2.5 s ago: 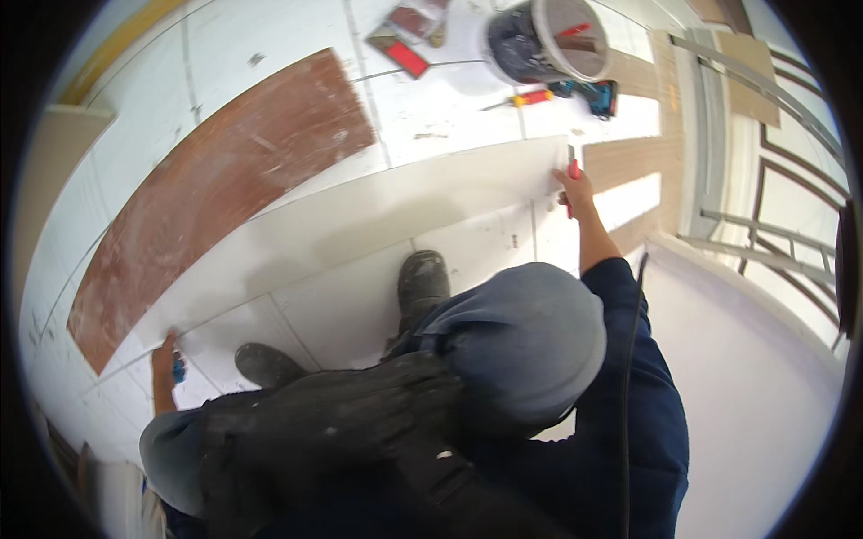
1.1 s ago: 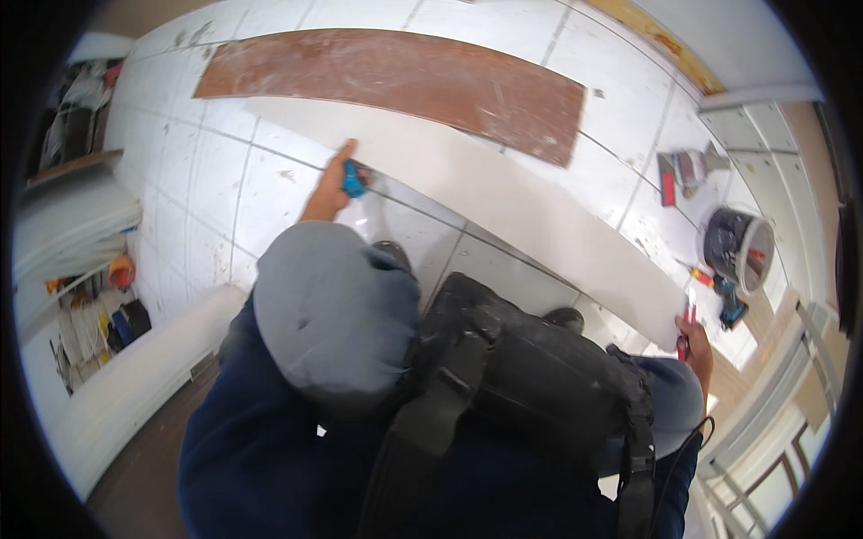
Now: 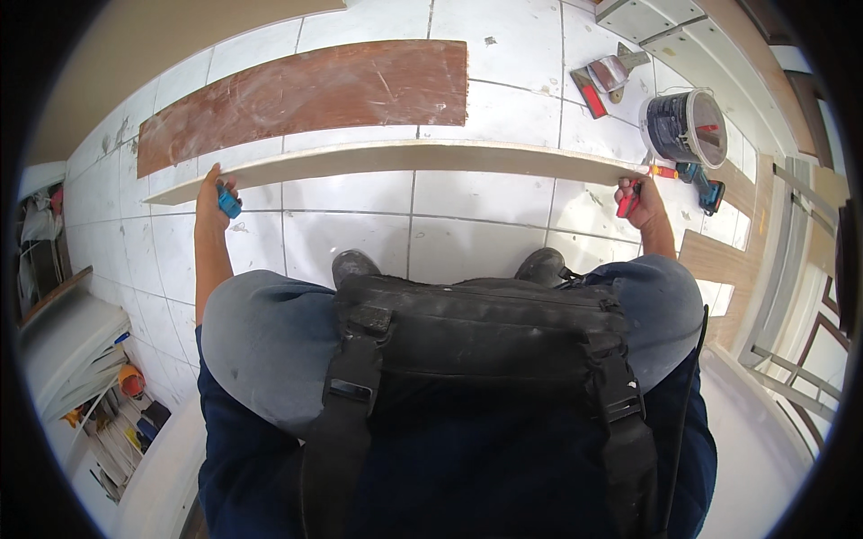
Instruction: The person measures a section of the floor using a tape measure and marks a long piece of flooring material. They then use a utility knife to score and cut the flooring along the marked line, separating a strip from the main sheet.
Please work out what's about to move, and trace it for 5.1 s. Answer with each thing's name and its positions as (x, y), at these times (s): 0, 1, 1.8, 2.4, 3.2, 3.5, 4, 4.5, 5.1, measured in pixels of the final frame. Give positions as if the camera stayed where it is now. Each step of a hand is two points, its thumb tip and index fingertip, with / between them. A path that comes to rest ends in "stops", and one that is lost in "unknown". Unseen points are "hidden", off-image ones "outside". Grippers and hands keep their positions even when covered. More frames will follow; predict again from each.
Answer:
long white drywall strip: (391, 158) (378, 161) (342, 163) (286, 177) stops
blue tape measure: (229, 202) (325, 238) (341, 214) (357, 192) (335, 174) (346, 127) (297, 88) (284, 111) (242, 136)
red utility knife: (628, 199) (583, 184) (582, 199) (433, 89) (338, 159) (365, 104) (295, 83) (287, 104) (241, 132)
left hand: (217, 161)/(223, 176) (327, 196)/(339, 199) (357, 192)/(367, 202) (337, 163)/(356, 172) (324, 182)/(329, 185) (292, 201)/(295, 210) (283, 211)/(289, 221) (282, 215)/(283, 220) (276, 213)/(276, 212)
right hand: (631, 174)/(626, 172) (564, 178)/(565, 177) (569, 209)/(567, 216) (426, 116)/(438, 113) (352, 189)/(327, 168) (372, 121)/(365, 102) (304, 90)/(292, 76) (299, 101)/(279, 94) (250, 131)/(236, 128)

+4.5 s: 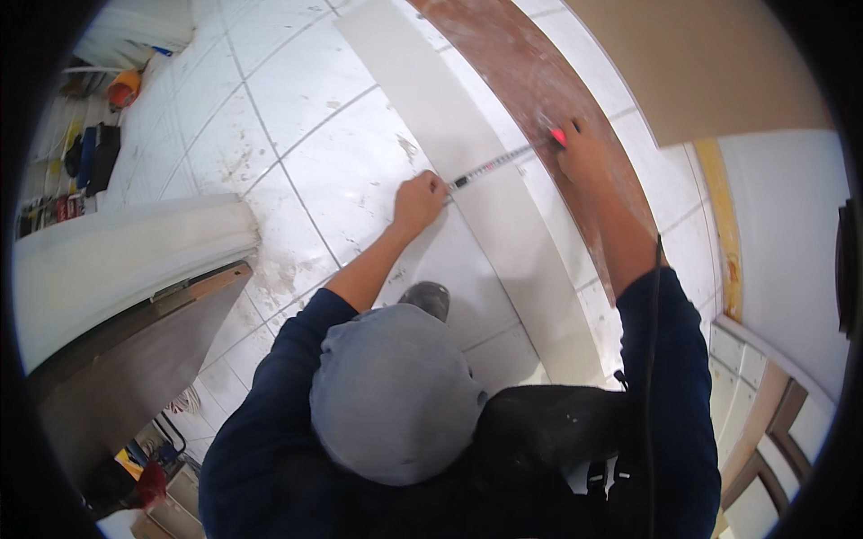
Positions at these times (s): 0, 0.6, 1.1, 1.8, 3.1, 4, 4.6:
blue tape measure: (556, 140) (511, 102) (441, 24) (445, 10) (466, 14) (626, 365) (687, 476)
red utility knife: (558, 135) (511, 95) (444, 18) (448, 9) (506, 38) (735, 326) (687, 436)
left hand: (446, 186)/(437, 187) (443, 178)/(443, 176) (351, 59)/(353, 57) (364, 56)/(361, 51) (357, 59)/(354, 55) (733, 243)/(730, 241) (787, 462)/(788, 451)
right hand: (567, 148)/(564, 122) (520, 108)/(512, 87) (445, 29)/(447, 13) (449, 9)/outside (493, 38)/(500, 42) (726, 337)/(723, 300) (679, 435)/(685, 424)

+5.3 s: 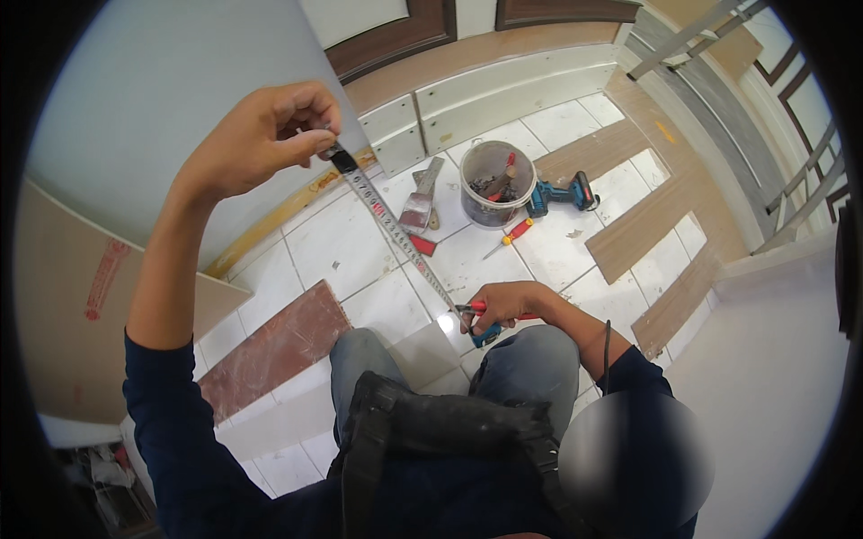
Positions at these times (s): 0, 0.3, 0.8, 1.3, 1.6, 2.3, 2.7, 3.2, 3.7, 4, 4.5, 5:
blue tape measure: (485, 333) (511, 307) (497, 148) (430, 157) (418, 158) (403, 150) (401, 153) (383, 155) (387, 228) (393, 256) (339, 312) (252, 373)
red utility knife: (479, 309) (514, 286) (517, 97) (428, 111) (415, 113) (412, 105) (410, 104) (409, 96) (396, 181) (385, 216) (310, 300) (233, 368)
left hand: (326, 136)/(325, 135) (273, 147)/(270, 145) (360, 131)/(356, 129) (366, 115)/(365, 117) (363, 116)/(362, 120) (358, 113)/(354, 116) (358, 114)/(352, 116) (347, 118)/(340, 121) (328, 281)/(330, 279) (281, 307)/(282, 306) (275, 430)/(273, 428) (251, 459)/(251, 459)
right hand: (483, 334)/(471, 330) (511, 304)/(510, 299) (484, 105)/(491, 117) (415, 122)/(427, 126) (411, 123)/(417, 122) (419, 109)/(418, 112) (412, 114)/(412, 114) (415, 111)/(417, 111) (411, 196)/(407, 189) (391, 231)/(389, 222) (312, 306)/(315, 300) (236, 371)/(235, 363)

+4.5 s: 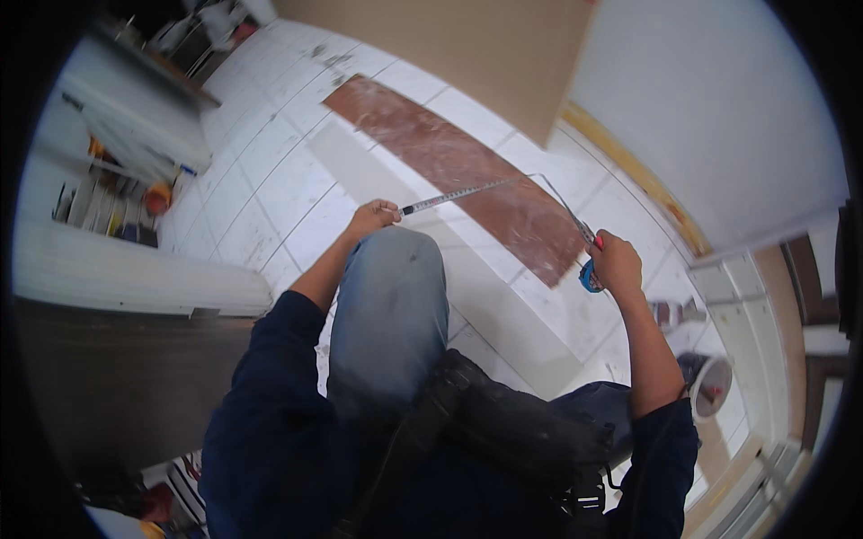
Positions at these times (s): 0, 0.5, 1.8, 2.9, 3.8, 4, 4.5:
blue tape measure: (591, 276) (455, 169) (398, 114) (370, 109) (370, 110) (371, 110) (363, 113)
red utility knife: (596, 241) (447, 141) (362, 133) (355, 135) (351, 135) (352, 135) (363, 131)
left hand: (397, 216)/(396, 210) (326, 182)/(324, 182) (320, 156)/(320, 156) stops
right hand: (593, 247)/(596, 247) (447, 147)/(454, 142) (356, 135)/(363, 130) (354, 139)/(362, 137) (355, 141)/(360, 138) (357, 140)/(361, 138) (363, 119)/(366, 105)

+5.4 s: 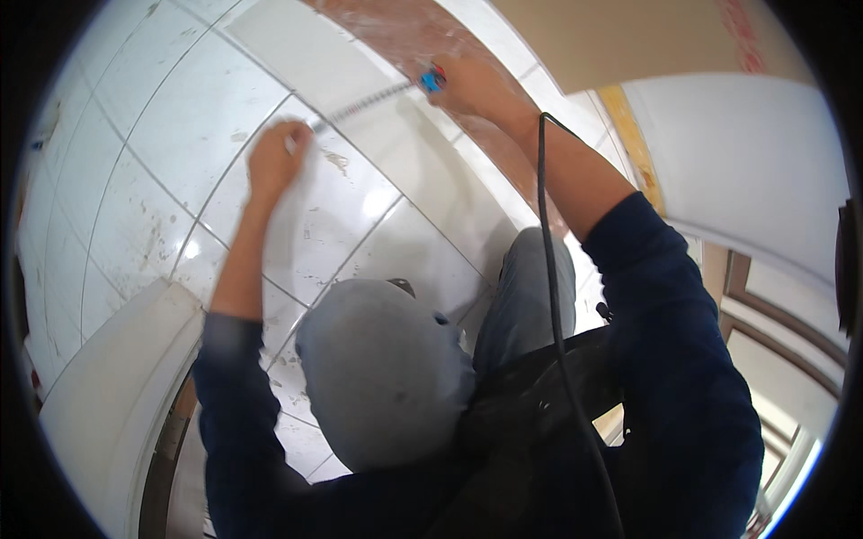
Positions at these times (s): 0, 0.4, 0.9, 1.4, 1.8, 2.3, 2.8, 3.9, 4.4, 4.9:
long white drywall strip: (405, 155) (392, 159) (428, 198) (372, 135) stops
blue tape measure: (431, 82) (592, 249) (569, 328) (526, 225) (481, 160) (482, 159) (484, 158) (476, 161) (476, 159) (489, 167)
red utility knife: (438, 70) (586, 233) (565, 351) (507, 204) (463, 139) (471, 158) (448, 169) hidden hidden (462, 158)
left hand: (307, 133)/(304, 129) (504, 262)/(505, 254) (518, 276)/(519, 271) (395, 225)/(391, 220) (383, 209)/(375, 208) (395, 199)/(388, 195) (396, 197)/(391, 189) (396, 198)/(390, 190) (398, 199)/(389, 190) (405, 191)/(402, 186)
right hand: (433, 97)/(437, 76) (585, 255)/(586, 239) (544, 326)/(549, 332) (502, 228)/(511, 211) (472, 158)/(474, 136) (469, 159)/(477, 138) (460, 183)/(457, 175) (458, 181)/(450, 170) (459, 183)/(452, 175) (464, 171)/(474, 151)

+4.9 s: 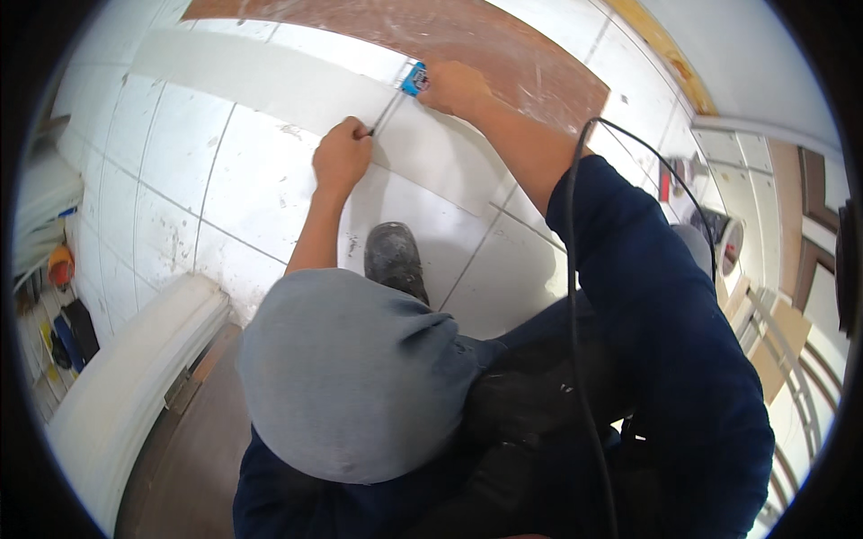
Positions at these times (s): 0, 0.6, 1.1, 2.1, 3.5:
reddish-brown flooring plank: (431, 27) (431, 27) (392, 8) (352, 13) (338, 11)
blue tape measure: (415, 80) (568, 192) hidden hidden (624, 223)
red utility knife: (422, 85) (574, 179) (569, 157) (517, 131) (573, 108)
left hand: (366, 137)/(363, 133) (431, 179)/(433, 169) (426, 146)/(431, 139) (444, 89)/(446, 92) (364, 51)/(388, 57)
right hand: (427, 97)/(436, 75) (572, 200)/(584, 182) (572, 117)/(570, 123) (519, 87)/(517, 93) (539, 79)/(545, 82)

